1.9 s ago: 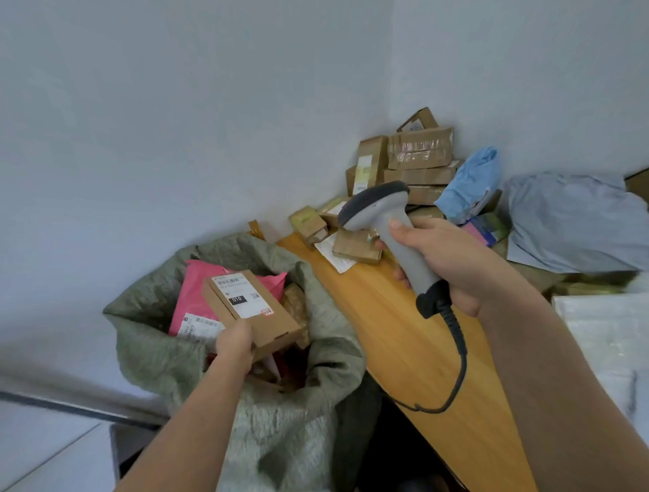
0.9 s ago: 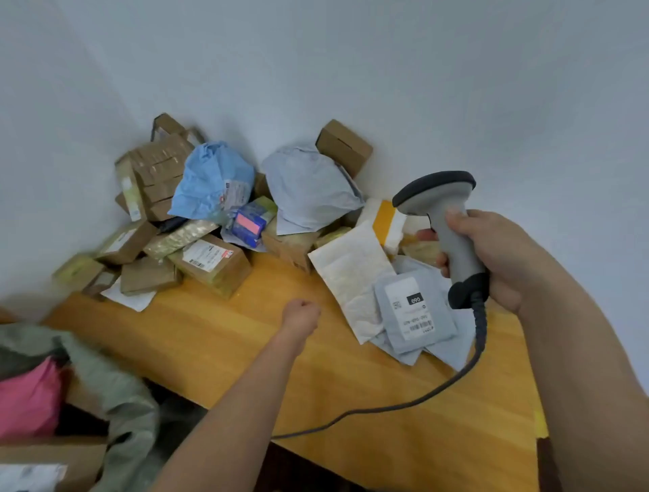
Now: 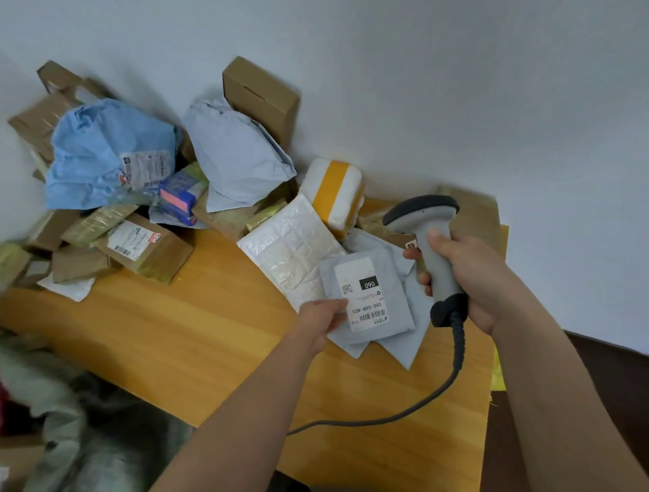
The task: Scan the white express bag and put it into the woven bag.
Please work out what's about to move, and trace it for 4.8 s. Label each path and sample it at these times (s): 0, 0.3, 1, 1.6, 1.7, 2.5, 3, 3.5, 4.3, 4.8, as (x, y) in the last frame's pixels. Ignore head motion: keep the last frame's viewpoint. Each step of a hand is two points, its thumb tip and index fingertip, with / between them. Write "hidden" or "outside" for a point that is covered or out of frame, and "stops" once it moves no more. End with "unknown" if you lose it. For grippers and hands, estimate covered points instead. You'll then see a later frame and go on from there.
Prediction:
gray corded barcode scanner: (431, 243) (396, 242) (362, 255) (348, 263) (328, 263) (275, 328) outside outside (398, 361) (445, 290)
small gray mailer labeled 060: (366, 295) (320, 301) (312, 257) (241, 258) (228, 256) (220, 261) (113, 342) outside outside outside
white padded express bag: (290, 249) (290, 249) (290, 249) (290, 249) (290, 249) (290, 249) (290, 249) (290, 249) (290, 249) (305, 264)
left hand: (348, 304)/(342, 304) (301, 283)/(305, 291) (284, 297)/(291, 312) (224, 302)/(224, 283) (212, 299)/(210, 281) (201, 307)/(196, 292) (40, 409)/(40, 394) outside (276, 343)/(278, 336) (298, 292)/(297, 289)
right hand: (426, 227)/(411, 235) (363, 250)/(377, 244) (327, 263)/(346, 255) (341, 243)/(331, 261) (326, 243)/(311, 265) (265, 303)/(252, 308) outside outside (369, 345)/(372, 338) (424, 279)/(422, 280)

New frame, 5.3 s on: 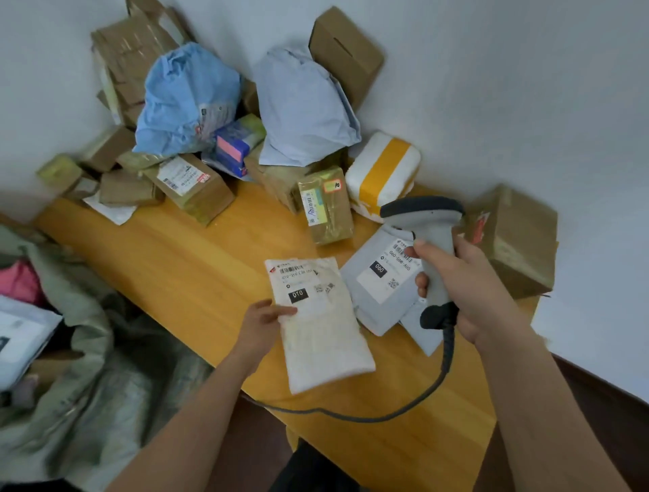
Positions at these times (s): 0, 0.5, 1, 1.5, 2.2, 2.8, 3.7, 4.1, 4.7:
gray corded barcode scanner: (432, 243) (350, 288) (315, 263) (305, 252) (319, 263) (351, 256) (417, 262) (116, 314) outside
white padded express bag: (318, 323) (304, 334) (262, 316) (231, 311) (255, 300) (277, 286) (316, 287) (219, 300) outside
left hand: (284, 319)/(297, 310) (289, 331)/(283, 328) (256, 301)/(255, 294) (230, 289)/(228, 281) (245, 267)/(245, 261) (260, 259)/(258, 254) (290, 264)/(290, 257) (206, 269)/(210, 261) outside
right hand: (411, 240)/(411, 241) (346, 260)/(338, 287) (315, 238)/(300, 265) (305, 222)/(288, 260) (317, 226)/(296, 269) (352, 219)/(322, 262) (437, 216)/(384, 262) (77, 262)/(114, 309) outside

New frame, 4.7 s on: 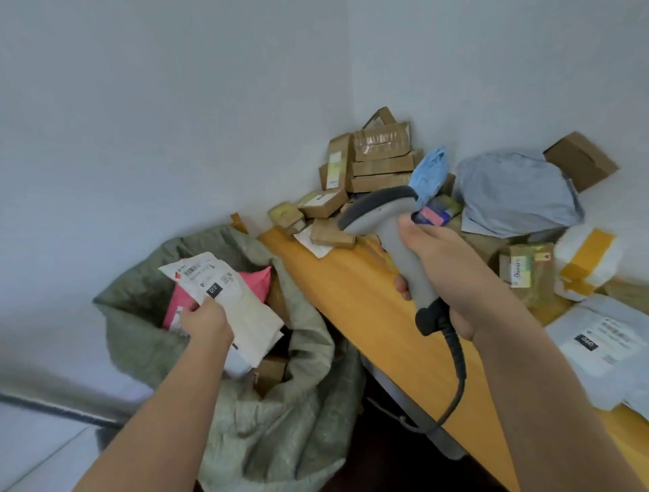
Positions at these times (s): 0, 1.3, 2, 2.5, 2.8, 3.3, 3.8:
gray corded barcode scanner: (399, 241) outside outside outside outside outside outside
white padded express bag: (227, 306) hidden hidden (269, 333) stops
gray mailer labeled 090: (600, 347) (582, 347) (518, 398) (490, 362) (481, 305) (480, 274) (471, 285)
left hand: (211, 298)/(199, 303) (557, 403)/(573, 376) (525, 390)/(475, 363) (483, 351)/(486, 346) (480, 317)/(487, 306) (495, 294)/(490, 279) (485, 296)/(483, 287)
right hand: (398, 212)/(380, 243) outside outside outside outside outside outside

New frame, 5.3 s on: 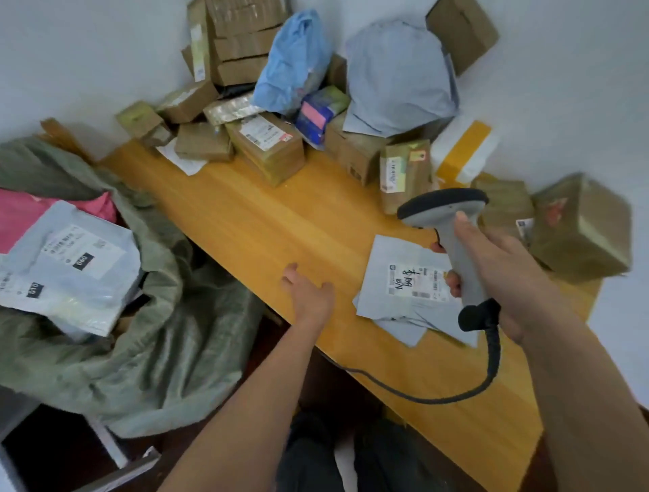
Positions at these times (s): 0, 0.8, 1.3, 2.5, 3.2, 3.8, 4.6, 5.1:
gray corded barcode scanner: (454, 238) (559, 268) (488, 255) (488, 253) (463, 254) (340, 205) (234, 183) (501, 233)
gray mailer with handwritten label: (416, 286) (381, 269) (378, 275) (362, 267) (339, 255) (235, 225) (96, 255) (96, 255)
small gray mailer labeled 010: (402, 330) (402, 330) (402, 330) (402, 330) (402, 330) (402, 330) (402, 330) (416, 294)
left hand: (323, 283)/(295, 264) (390, 314)/(382, 326) (365, 306)/(322, 290) (353, 317)/(343, 304) (328, 311)/(318, 296) (234, 291)/(221, 269) (147, 252)/(125, 253) (388, 326)/(394, 291)
right hand: (451, 207)/(433, 226) (552, 239)/(534, 257) (493, 231)/(469, 250) (491, 226)/(466, 255) (467, 221)/(439, 253) (317, 159)/(316, 211) (202, 189)/(217, 198) (473, 228)/(474, 231)

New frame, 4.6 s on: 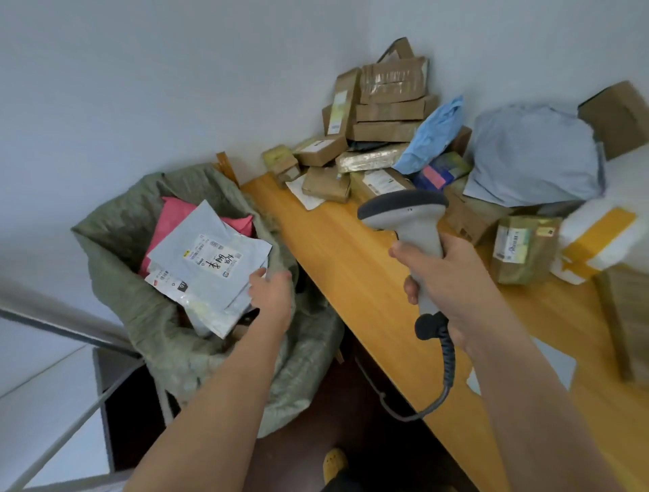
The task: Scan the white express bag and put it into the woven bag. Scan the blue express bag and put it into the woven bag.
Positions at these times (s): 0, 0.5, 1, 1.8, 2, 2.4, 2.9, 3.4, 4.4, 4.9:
gray corded barcode scanner: (417, 241) outside outside outside outside (604, 348) (619, 337) (524, 311) (493, 198) (566, 138)
small gray mailer labeled 010: (548, 365) (531, 376) (525, 334) (480, 375) (458, 352) (452, 348) (445, 349) (341, 285) (206, 252) (206, 252)
left hand: (287, 273)/(265, 269) (491, 402)/(502, 366) (514, 349)/(517, 362) (451, 378)/(446, 370) (437, 357)/(406, 358) (478, 390)/(420, 378) (441, 386)/(438, 382) (352, 335)/(345, 320) (349, 229)/(338, 220) (436, 167)/(405, 152)
right hand: (391, 242)/(394, 250) (644, 328)/(643, 331) outside outside/(629, 372) (648, 356)/(617, 378) (604, 325)/(580, 343) (622, 310)/(596, 330) (505, 293)/(492, 306) (472, 181)/(469, 199) (548, 123)/(540, 138)

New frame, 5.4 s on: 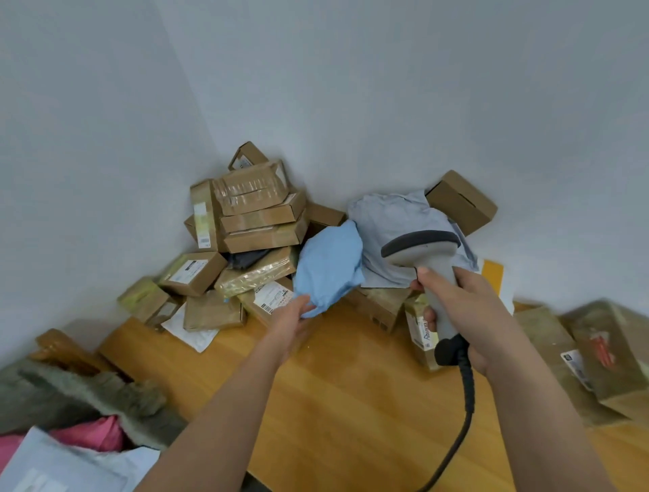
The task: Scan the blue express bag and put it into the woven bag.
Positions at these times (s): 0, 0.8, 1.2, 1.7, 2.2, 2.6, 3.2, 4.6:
gray corded barcode scanner: (434, 278) (394, 309) (434, 332) (435, 357) (417, 374) (422, 374) (439, 375) (439, 470)
blue express bag: (329, 267) (338, 393) (340, 375) (342, 405) (343, 407) (343, 408) (347, 409) (297, 350)
left hand: (309, 298)/(315, 303) (340, 421)/(332, 381) (336, 407)/(342, 370) (321, 391)/(330, 403) (340, 411)/(316, 410) (339, 413)/(320, 412) (326, 420)/(315, 404) (271, 399)/(265, 379)
right hand: (417, 263)/(413, 277) (380, 299)/(379, 310) (419, 320)/(416, 333) (421, 343)/(417, 355) (415, 355)/(402, 368) (419, 355)/(406, 368) (434, 355)/(424, 378) (439, 448)/(411, 468)

